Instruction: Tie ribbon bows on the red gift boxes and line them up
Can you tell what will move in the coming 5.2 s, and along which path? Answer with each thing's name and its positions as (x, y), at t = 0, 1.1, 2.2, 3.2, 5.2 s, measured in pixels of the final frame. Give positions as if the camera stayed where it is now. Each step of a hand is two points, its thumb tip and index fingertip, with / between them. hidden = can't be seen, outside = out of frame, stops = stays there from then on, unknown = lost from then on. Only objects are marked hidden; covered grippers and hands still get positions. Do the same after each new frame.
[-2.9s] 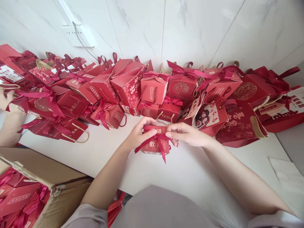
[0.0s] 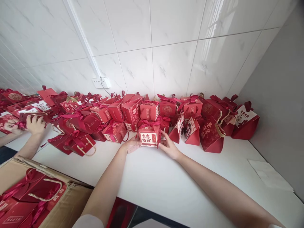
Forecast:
red gift box with double-happiness label and red cord handle: (150, 136) (150, 136) (150, 136) (155, 132) (152, 135)
left hand: (141, 144)/(146, 135) (142, 145)/(146, 133) (141, 146)/(147, 133) (144, 138)/(151, 131) (138, 132)/(152, 135)
right hand: (157, 144)/(159, 130) (158, 142)/(158, 134) (158, 143)/(159, 133) (162, 142)/(166, 127) (158, 148)/(161, 134)

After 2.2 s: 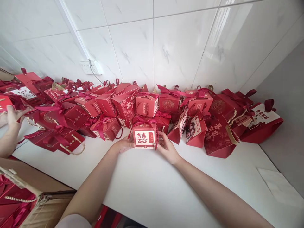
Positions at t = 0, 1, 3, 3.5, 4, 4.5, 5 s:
red gift box with double-happiness label and red cord handle: (145, 136) (151, 132) (147, 137) (154, 137) stops
left hand: (134, 148)/(142, 132) (137, 141)/(146, 130) (130, 132)/(148, 135) (144, 145)/(147, 151) (144, 142)/(148, 148) (145, 146)/(149, 147) (146, 146)/(149, 145)
right hand: (154, 145)/(155, 133) (158, 145)/(164, 128) (154, 153)/(158, 137) (163, 145)/(166, 131) stops

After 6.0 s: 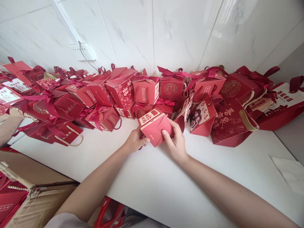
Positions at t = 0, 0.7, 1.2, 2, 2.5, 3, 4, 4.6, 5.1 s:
red gift box with double-happiness label and red cord handle: (155, 127) (152, 126) (151, 125) (143, 125) (140, 130) (140, 139) (145, 139) (148, 132) (137, 123)
left hand: (151, 139)/(150, 133) (137, 129)/(148, 133) (139, 130)/(145, 138) (135, 128)/(136, 118) (124, 130)/(128, 112) (128, 128)/(137, 121) (138, 151)/(146, 126) (144, 143)/(144, 118) (138, 137)/(128, 110)
right hand: (163, 131)/(166, 118) (160, 135)/(165, 117) (158, 136)/(164, 117) (163, 132)/(158, 124) (163, 130)/(162, 127) (155, 138)/(153, 124) (155, 142)/(158, 124) (160, 135)/(161, 120) (153, 141)/(151, 144)

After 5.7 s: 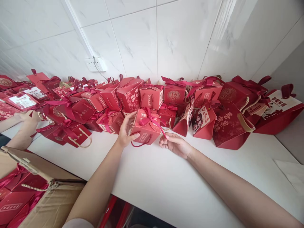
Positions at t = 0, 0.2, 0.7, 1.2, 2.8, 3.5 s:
red gift box with double-happiness label and red cord handle: (146, 127) (144, 127) (146, 140) (145, 134) (149, 147) (153, 152)
left hand: (140, 135)/(136, 113) (135, 132)/(135, 114) (134, 143)/(145, 122) unknown
right hand: (165, 136)/(165, 141) (164, 137)/(163, 142) (169, 137)/(164, 150) (162, 144)/(160, 144) (165, 134)/(165, 133) (165, 135)/(164, 131)

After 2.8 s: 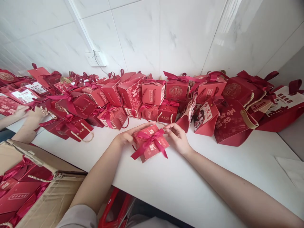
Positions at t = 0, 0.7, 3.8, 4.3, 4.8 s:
left hand: (137, 142)/(151, 124) (162, 136)/(157, 120) unknown
right hand: (166, 129)/(166, 129) (166, 130)/(165, 126) (164, 134)/(163, 134) stops

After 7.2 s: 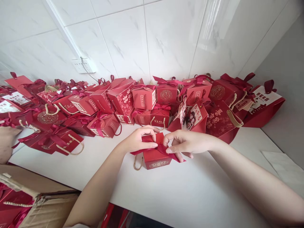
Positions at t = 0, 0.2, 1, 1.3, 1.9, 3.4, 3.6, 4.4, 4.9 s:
red gift box with gold lettering and gold rope handle: (156, 153) (156, 153) (159, 152) (159, 152) (159, 152) (157, 148) (158, 146) (157, 150) (157, 152)
left hand: (158, 147)/(155, 144) (159, 149)/(156, 147) (160, 147)/(157, 145) (160, 146)/(158, 145) (148, 146)/(149, 143) (160, 137)/(152, 145) (159, 135)/(160, 144) (158, 149)/(145, 143) (155, 158)/(147, 145)
right hand: (166, 152)/(170, 154) (165, 145)/(172, 148) (164, 131)/(164, 132) (164, 140)/(163, 134) (162, 136)/(161, 133) (146, 170)/(139, 160) (154, 171)/(145, 166) (180, 199)/(167, 193) (164, 146)/(172, 148)

